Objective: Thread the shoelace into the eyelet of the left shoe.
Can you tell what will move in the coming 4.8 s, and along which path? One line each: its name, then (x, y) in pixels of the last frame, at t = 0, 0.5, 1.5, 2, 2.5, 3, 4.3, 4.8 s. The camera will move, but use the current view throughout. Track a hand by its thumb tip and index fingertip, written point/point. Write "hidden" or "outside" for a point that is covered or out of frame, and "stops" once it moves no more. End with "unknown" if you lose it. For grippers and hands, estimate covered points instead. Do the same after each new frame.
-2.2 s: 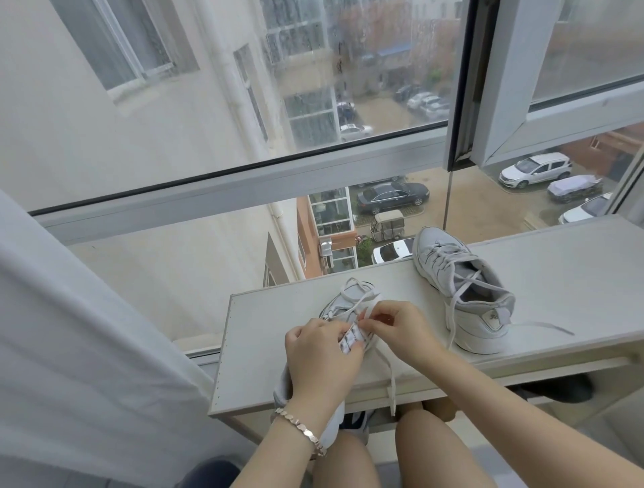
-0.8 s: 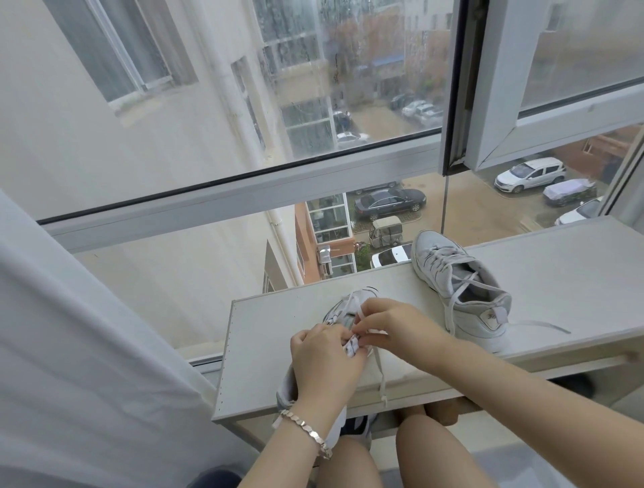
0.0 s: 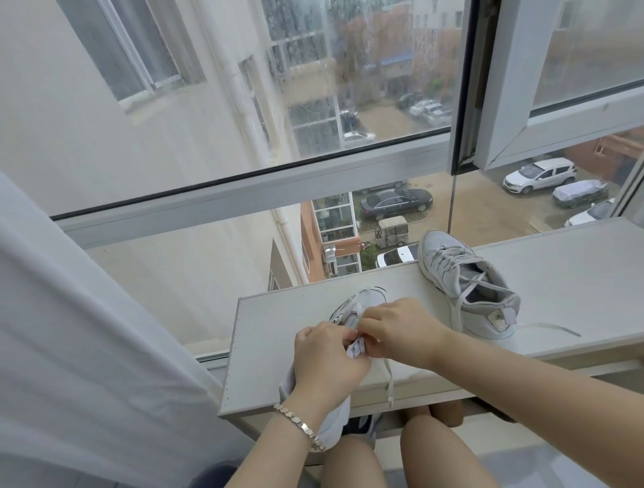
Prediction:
white sneaker: (348, 352) (334, 363) (346, 351) (348, 352) (353, 358) (352, 356) (357, 359) (366, 356)
white shoelace: (354, 318) (354, 305) (357, 314) (378, 317) (369, 311) (380, 313) (371, 319) (381, 298)
left hand: (364, 343)/(350, 363) (361, 331)/(351, 357) (353, 313)/(353, 332) (348, 316)/(353, 331) (373, 321)/(363, 310) (359, 318)/(338, 298) (361, 324)/(335, 303) (366, 306)/(338, 307)
right hand: (375, 350)/(377, 340) (366, 321)/(366, 326) (373, 322)/(370, 323) (434, 319)/(444, 335) (371, 312)/(370, 313) (446, 276)/(486, 309) (368, 320)/(378, 332) (385, 249)/(389, 278)

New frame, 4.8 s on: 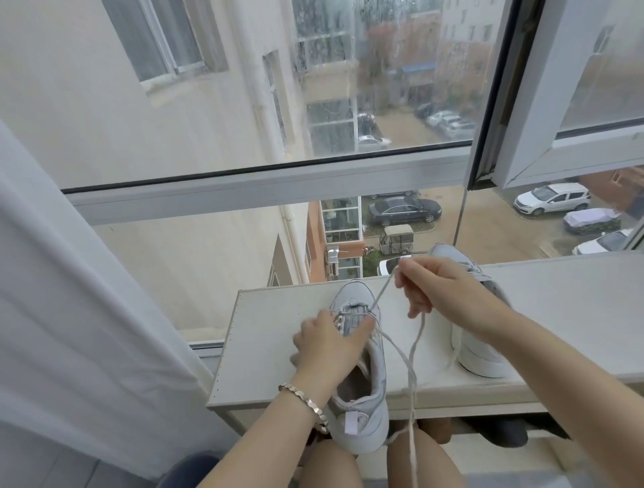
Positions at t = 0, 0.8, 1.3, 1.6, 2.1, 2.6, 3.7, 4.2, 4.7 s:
white sneaker: (362, 364) (352, 369) (352, 369) (352, 369) (354, 368) (356, 386) (361, 401) stops
white shoelace: (384, 307) (360, 288) (384, 287) (369, 293) (362, 305) (369, 321) (374, 340) stops
left hand: (367, 313)/(338, 311) (314, 271)/(317, 269) (387, 303)/(397, 304) (374, 300)/(380, 309) (341, 327)/(342, 323) (352, 345)/(350, 334) (358, 347)/(365, 343) (357, 349)/(365, 351) (358, 348)/(355, 363)
right hand: (394, 258)/(395, 288) (445, 294)/(458, 327) (381, 254)/(366, 260) (368, 270)/(357, 282) (380, 292)/(378, 284) (369, 322)/(366, 325) (362, 331)/(361, 328) (370, 332)/(377, 344) (360, 339)/(353, 337)

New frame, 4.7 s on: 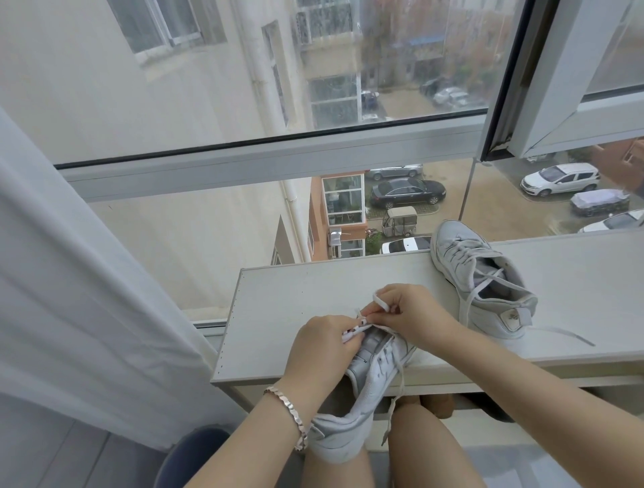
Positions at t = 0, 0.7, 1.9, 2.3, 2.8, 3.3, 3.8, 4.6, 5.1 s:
white sneaker: (365, 378) (365, 376) (366, 349) (338, 336) (355, 348) (353, 342) (352, 337) (345, 340) (345, 340)
white shoelace: (378, 320) (380, 316) (399, 374) (375, 293) (347, 298) (369, 287) (377, 277) (342, 293) (335, 287)
left hand: (363, 325)/(360, 339) (366, 324)/(368, 335) (351, 307)/(356, 315) (309, 303)/(317, 318) (338, 319)/(363, 299) (326, 316)/(335, 298) (323, 313)/(328, 293) (270, 273)/(273, 281) (331, 268)/(324, 305)
right hand: (365, 316)/(358, 314) (363, 318)/(379, 282) (349, 296)/(345, 301) (445, 262)/(450, 283) (342, 293)/(354, 294) (434, 270)/(449, 298) (461, 241)/(462, 277) (378, 293)/(383, 313) (331, 287)/(335, 302)

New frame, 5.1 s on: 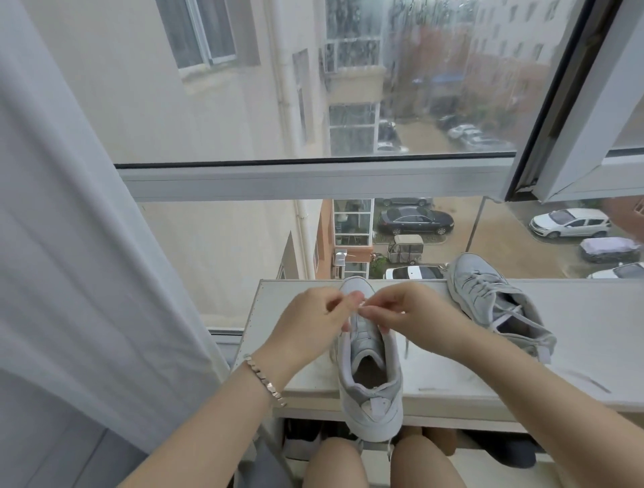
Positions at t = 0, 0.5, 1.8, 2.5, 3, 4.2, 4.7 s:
white shoelace: (360, 306) (358, 306) (356, 317) (365, 316) (363, 319) (370, 325) (385, 307)
left hand: (359, 287)/(348, 322) (362, 303)/(373, 277) (345, 312)/(350, 315) (358, 315)/(362, 314) (360, 317)/(364, 315) (363, 353)/(377, 331) (350, 331)/(359, 317)
right hand: (357, 306)/(359, 321) (356, 303)/(349, 296) (367, 336)/(377, 326) (381, 326)/(375, 324) (369, 316)/(363, 321) (367, 322)/(366, 324) (561, 255)/(541, 255)

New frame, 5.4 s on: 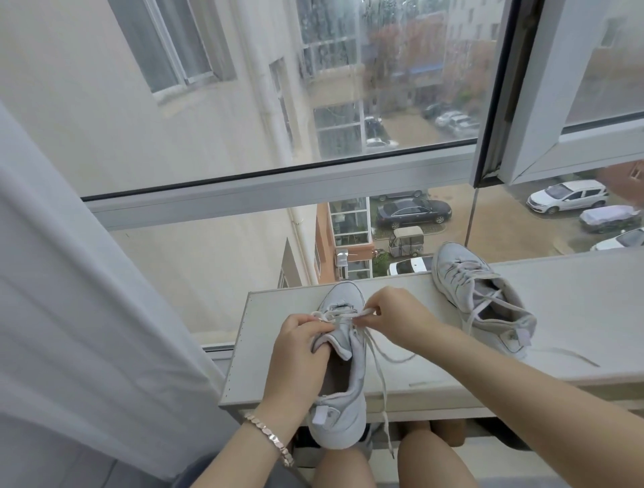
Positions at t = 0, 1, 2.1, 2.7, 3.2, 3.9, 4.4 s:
white shoelace: (358, 317) (370, 325) (363, 330) (366, 328) (365, 328) (360, 329) (359, 342)
left hand: (325, 335)/(337, 324) (314, 328)/(339, 322) (361, 345)/(354, 325) (362, 349)/(359, 331) (364, 350)/(358, 330) (364, 349)/(357, 329) (365, 350)/(353, 327)
right hand: (352, 314)/(374, 326) (412, 294)/(435, 311) (382, 329)/(359, 329) (363, 328)/(368, 326) (367, 329)/(367, 325) (362, 328)/(355, 325) (351, 334)/(342, 332)

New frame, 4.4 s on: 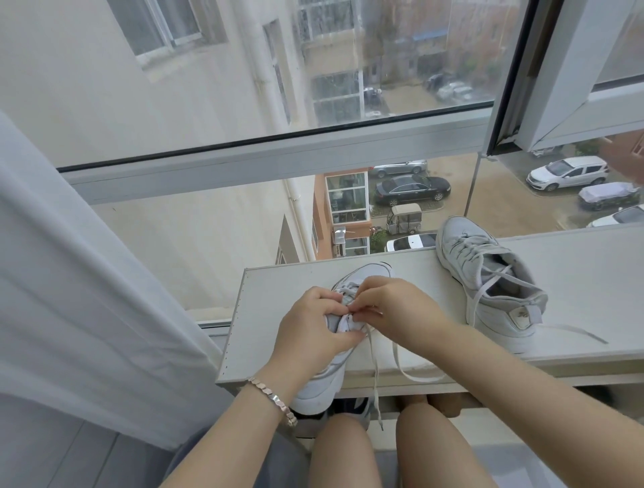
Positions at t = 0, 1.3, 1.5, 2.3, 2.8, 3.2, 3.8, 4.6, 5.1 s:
white shoelace: (360, 320) (368, 300) (360, 299) (356, 291) (365, 303) (370, 293) (358, 269) (360, 294) (363, 294)
left hand: (367, 327)/(354, 304) (363, 321)/(358, 304) (363, 318)/(353, 308) (363, 314)/(355, 311) (372, 318)/(358, 311) (378, 325)/(362, 311) (315, 236)/(331, 243) (334, 301)/(334, 297) (337, 317)/(338, 305)
right hand: (352, 312)/(342, 309) (382, 302)/(389, 305) (355, 301)/(375, 322) (353, 280)/(359, 286) (395, 298)/(411, 331) (385, 276)/(379, 296) (375, 260)/(381, 291) (384, 228)/(356, 235) (403, 240)/(376, 248)

